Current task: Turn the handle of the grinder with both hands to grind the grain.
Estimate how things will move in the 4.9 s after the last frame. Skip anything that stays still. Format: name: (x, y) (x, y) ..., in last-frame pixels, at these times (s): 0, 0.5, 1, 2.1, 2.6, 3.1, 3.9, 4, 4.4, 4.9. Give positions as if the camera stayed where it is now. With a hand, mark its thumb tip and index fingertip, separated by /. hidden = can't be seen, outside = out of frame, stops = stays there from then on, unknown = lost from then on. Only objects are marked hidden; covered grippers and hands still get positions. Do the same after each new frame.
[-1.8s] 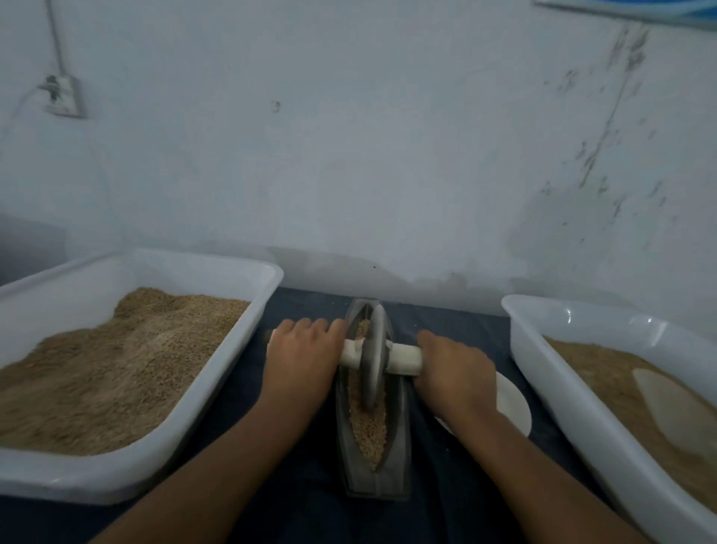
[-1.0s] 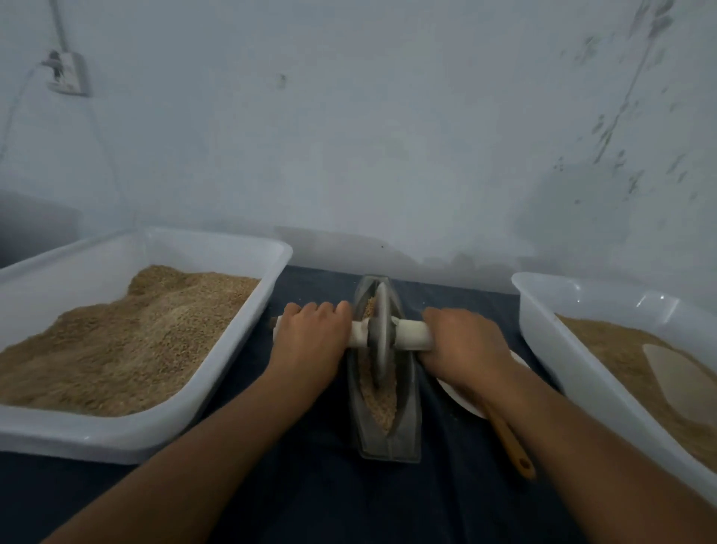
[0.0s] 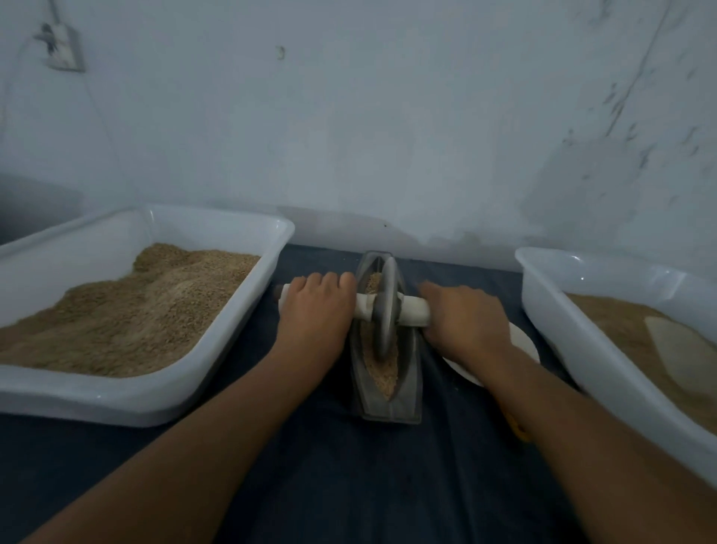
metal grinding wheel with white handles: (388, 307) (389, 321) (385, 298) (388, 318) (385, 306) (386, 284) (389, 316) (387, 317) (387, 309) (383, 281)
left hand: (336, 310)/(344, 293) (337, 344)/(343, 314) (335, 299)/(341, 294) (329, 328)/(340, 315) (332, 309)/(339, 300) (330, 280)/(334, 279) (330, 329)/(340, 312) (331, 337)/(340, 315) (333, 313)/(339, 303) (332, 281)/(340, 280)
right hand: (423, 319)/(429, 309) (437, 333)/(442, 323) (417, 317)/(422, 305) (440, 332)/(442, 323) (420, 317)/(428, 308) (429, 320)/(435, 317) (439, 334)/(441, 323) (441, 333)/(441, 322) (421, 320)/(429, 312) (424, 314)/(430, 307)

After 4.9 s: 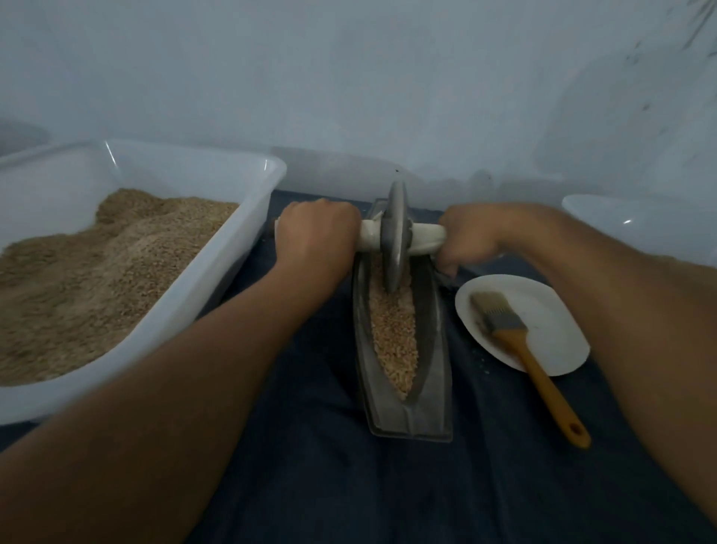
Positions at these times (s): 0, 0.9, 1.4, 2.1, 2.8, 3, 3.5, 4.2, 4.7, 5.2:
metal grinding wheel with white handles: (397, 236) (403, 286) (400, 256) (400, 253) (402, 278) (399, 264) (397, 238) (404, 284) (401, 271) (397, 237)
left hand: (333, 235)/(342, 234) (329, 306)/(338, 285) (334, 252)/(341, 248) (336, 249)/(345, 244) (326, 287)/(337, 276) (335, 269)/(342, 261) (343, 234)/(348, 229) (336, 300)/(344, 275) (331, 273)/(338, 266) (345, 234)/(346, 229)
right hand: (446, 277)/(453, 268) (470, 299)/(474, 292) (441, 283)/(443, 273) (442, 273)/(447, 263) (454, 291)/(464, 282) (443, 281)/(445, 266) (449, 278)/(451, 270) (474, 298)/(474, 289) (444, 283)/(455, 271) (456, 280)/(463, 274)

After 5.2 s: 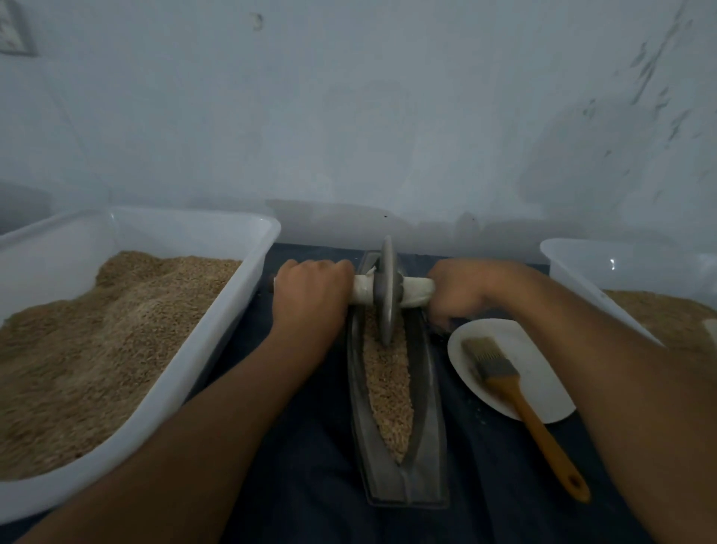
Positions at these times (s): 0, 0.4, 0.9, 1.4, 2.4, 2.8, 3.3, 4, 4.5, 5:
metal grinding wheel with white handles: (388, 289) (390, 316) (399, 347) (391, 310) (394, 332) (396, 350) (392, 313) (387, 299) (401, 338) (402, 339)
left hand: (339, 288)/(338, 284) (331, 321)/(335, 314) (334, 386)/(334, 330) (333, 317)/(337, 307) (326, 347)/(337, 331) (311, 407)/(329, 337) (329, 330)/(335, 311) (324, 303)/(331, 295) (326, 354)/(337, 329) (326, 357)/(335, 326)
right hand: (447, 329)/(453, 322) (434, 326)/(440, 315) (466, 354)/(468, 348) (431, 325)/(436, 312) (457, 349)/(460, 338) (466, 353)/(467, 346) (434, 324)/(436, 312) (438, 321)/(439, 313) (459, 345)/(466, 342) (440, 350)/(458, 341)

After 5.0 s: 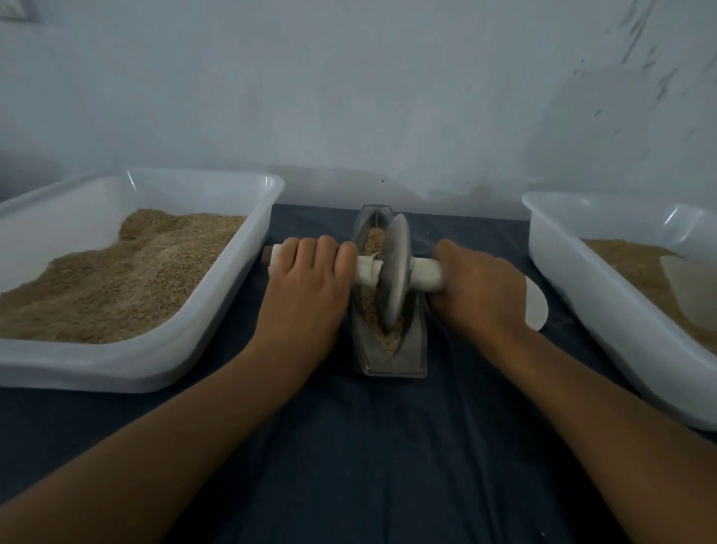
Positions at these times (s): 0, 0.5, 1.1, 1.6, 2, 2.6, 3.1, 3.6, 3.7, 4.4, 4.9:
metal grinding wheel with white handles: (394, 271) (385, 240) (388, 250) (391, 268) (385, 275) (386, 272) (385, 244) (380, 242) (378, 250) (389, 274) (378, 245)
left hand: (329, 285)/(337, 259) (332, 240)/(338, 233) (331, 247)/(337, 239) (329, 266)/(337, 251) (312, 288)/(327, 271) (328, 289)/(330, 272) (332, 242)/(335, 236) (328, 245)/(334, 238) (326, 257)/(330, 245) (332, 298)/(336, 277) (328, 252)/(331, 245)
right hand: (427, 283)/(443, 274) (422, 265)/(428, 261) (420, 265)/(427, 257) (441, 276)/(445, 272) (451, 282)/(446, 270) (432, 281)/(440, 269) (429, 275)/(428, 269) (428, 264)/(427, 259) (423, 263)/(423, 255) (439, 288)/(446, 274) (429, 268)/(431, 262)

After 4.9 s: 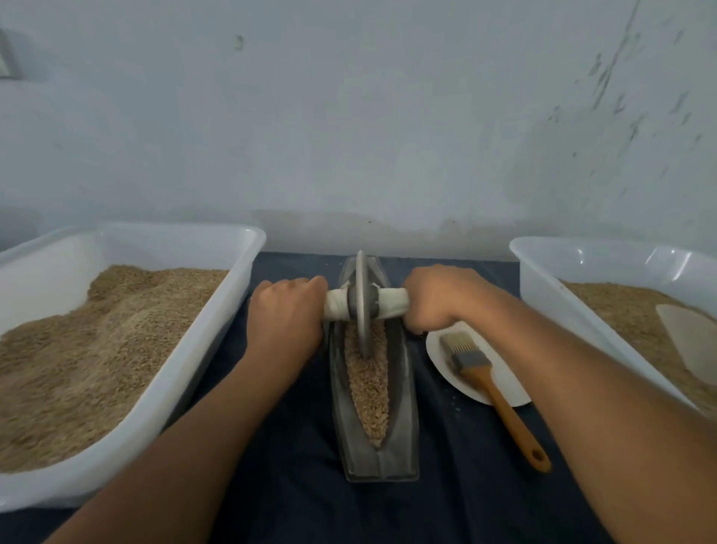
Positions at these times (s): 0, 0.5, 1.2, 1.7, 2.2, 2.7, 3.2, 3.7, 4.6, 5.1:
metal grinding wheel with white handles: (363, 303) (359, 295) (365, 342) (369, 321) (365, 290) (372, 315) (375, 340) (366, 305) (370, 324) (372, 334)
left hand: (310, 311)/(314, 305) (313, 303)/(313, 298) (307, 367)/(306, 347) (310, 330)/(314, 323) (318, 288)/(319, 291) (309, 320)/(315, 314) (314, 354)/(316, 339) (315, 306)/(317, 303) (311, 342)/(316, 323) (314, 349)/(319, 331)
right hand: (418, 325)/(420, 318) (411, 317)/(418, 310) (430, 345)/(432, 332) (416, 335)/(420, 325) (409, 322)/(419, 315) (410, 322)/(416, 310) (418, 356)/(423, 335) (414, 324)/(411, 315) (413, 332)/(423, 324) (419, 348)/(426, 332)

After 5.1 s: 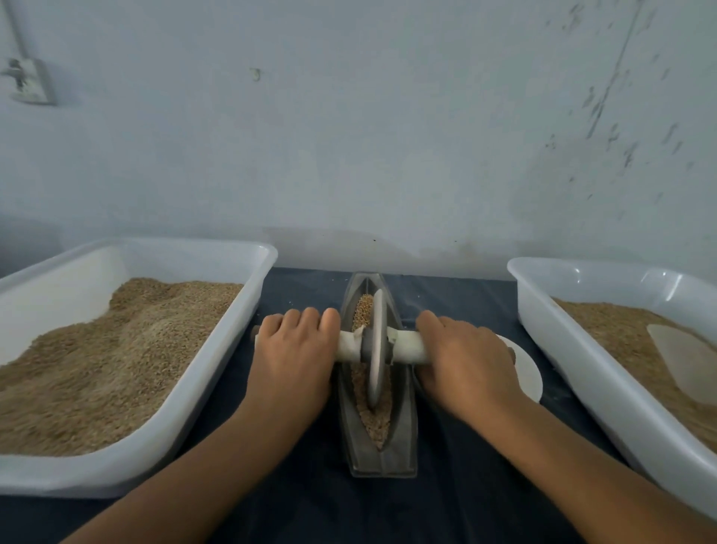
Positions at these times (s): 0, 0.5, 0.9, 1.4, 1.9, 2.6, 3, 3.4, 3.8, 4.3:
metal grinding wheel with white handles: (376, 347) (373, 310) (375, 309) (378, 342) (377, 342) (376, 314) (377, 337) (380, 349) (374, 324) (374, 315)
left hand: (322, 359)/(327, 342) (328, 307)/(328, 304) (329, 309)/(330, 304) (325, 356)/(331, 331) (326, 345)/(326, 334) (329, 311)/(331, 304) (322, 343)/(330, 327) (325, 354)/(332, 337) (326, 323)/(328, 317) (328, 314)/(329, 307)
right hand: (421, 360)/(427, 345) (415, 337)/(417, 332) (411, 333)/(416, 330) (414, 349)/(419, 335) (414, 351)/(419, 337) (411, 344)/(412, 334) (419, 342)/(421, 332) (418, 364)/(428, 350) (415, 345)/(414, 338) (413, 340)/(414, 333)

